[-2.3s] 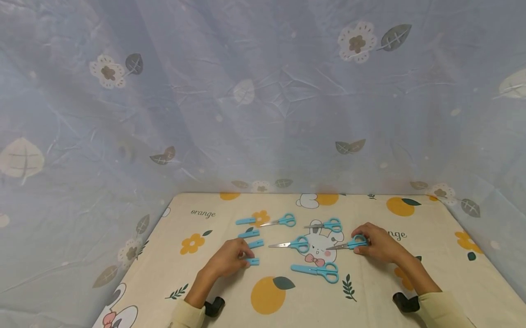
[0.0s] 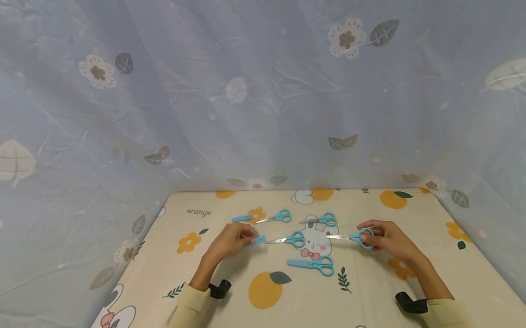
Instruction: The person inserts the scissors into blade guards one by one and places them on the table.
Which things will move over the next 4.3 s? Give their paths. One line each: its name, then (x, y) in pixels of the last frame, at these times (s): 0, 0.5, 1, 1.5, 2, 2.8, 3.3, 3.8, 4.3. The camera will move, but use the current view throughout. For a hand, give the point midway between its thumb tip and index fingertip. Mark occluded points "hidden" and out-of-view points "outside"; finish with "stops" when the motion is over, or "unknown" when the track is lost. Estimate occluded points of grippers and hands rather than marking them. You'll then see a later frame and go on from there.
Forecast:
blue-handled scissors: (352, 237) (353, 237) (352, 237) (347, 237) (343, 235) (340, 232) (333, 233) (331, 233) (328, 236)
blue blade guard: (257, 241) (266, 237) (271, 234) (277, 234) (285, 231) (295, 230) (295, 232) (297, 233) (300, 235)
left hand: (256, 239) (263, 236) (268, 234) (275, 233) (281, 229) (291, 229) (291, 230) (293, 232) (295, 233)
right hand: (358, 231) (358, 231) (356, 231) (351, 231) (346, 229) (344, 226) (338, 228) (337, 228) (334, 229)

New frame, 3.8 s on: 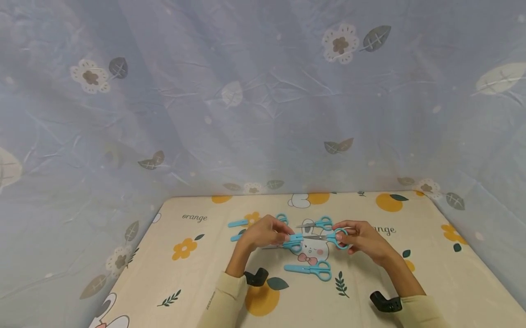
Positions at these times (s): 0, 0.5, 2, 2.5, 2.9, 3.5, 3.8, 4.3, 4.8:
blue-handled scissors: (328, 237) (325, 240) (320, 236) stops
blue blade guard: (293, 238) (297, 239) (302, 237) stops
left hand: (289, 236) (292, 237) (298, 235) stops
right hand: (333, 231) (331, 233) (323, 228) (322, 230) stops

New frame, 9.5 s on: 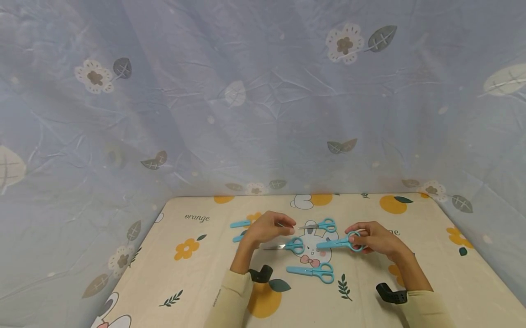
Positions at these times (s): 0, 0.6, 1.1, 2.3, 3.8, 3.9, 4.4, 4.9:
left hand: (294, 227) (293, 227) (291, 226) (285, 224) (269, 232) (267, 232) (260, 234) (253, 237)
right hand: (345, 235) (349, 237) (350, 237) (354, 234) (324, 232) (323, 232) (313, 236) (307, 236)

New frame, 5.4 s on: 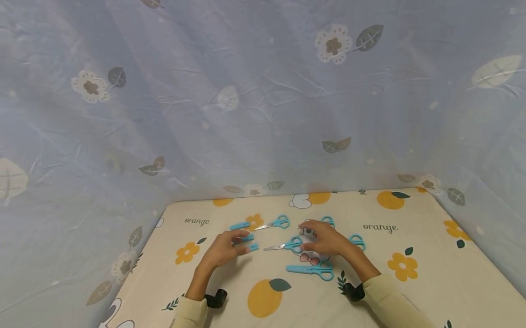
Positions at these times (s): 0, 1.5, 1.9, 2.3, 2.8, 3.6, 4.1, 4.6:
left hand: (249, 241) (248, 248) (249, 249) (248, 248) (247, 250) (247, 252) stops
right hand: (299, 236) (290, 242) (290, 243) (290, 244) (291, 247) (290, 248) (291, 245) (297, 241)

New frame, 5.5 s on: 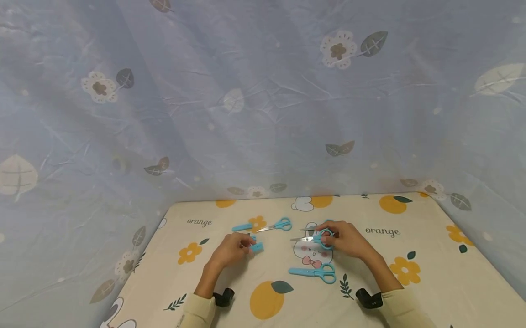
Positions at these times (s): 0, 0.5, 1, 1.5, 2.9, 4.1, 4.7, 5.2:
blue-handled scissors: (314, 239) (322, 236) (327, 232) (330, 228) (322, 227) (320, 228) stops
blue blade guard: (256, 248) (256, 242) (260, 236) (266, 231) (284, 227) (291, 230) stops
left hand: (252, 248) (255, 242) (258, 235) (264, 229) (283, 225) (287, 227) stops
right hand: (317, 234) (327, 230) (331, 227) (333, 223) (326, 222) (323, 223) stops

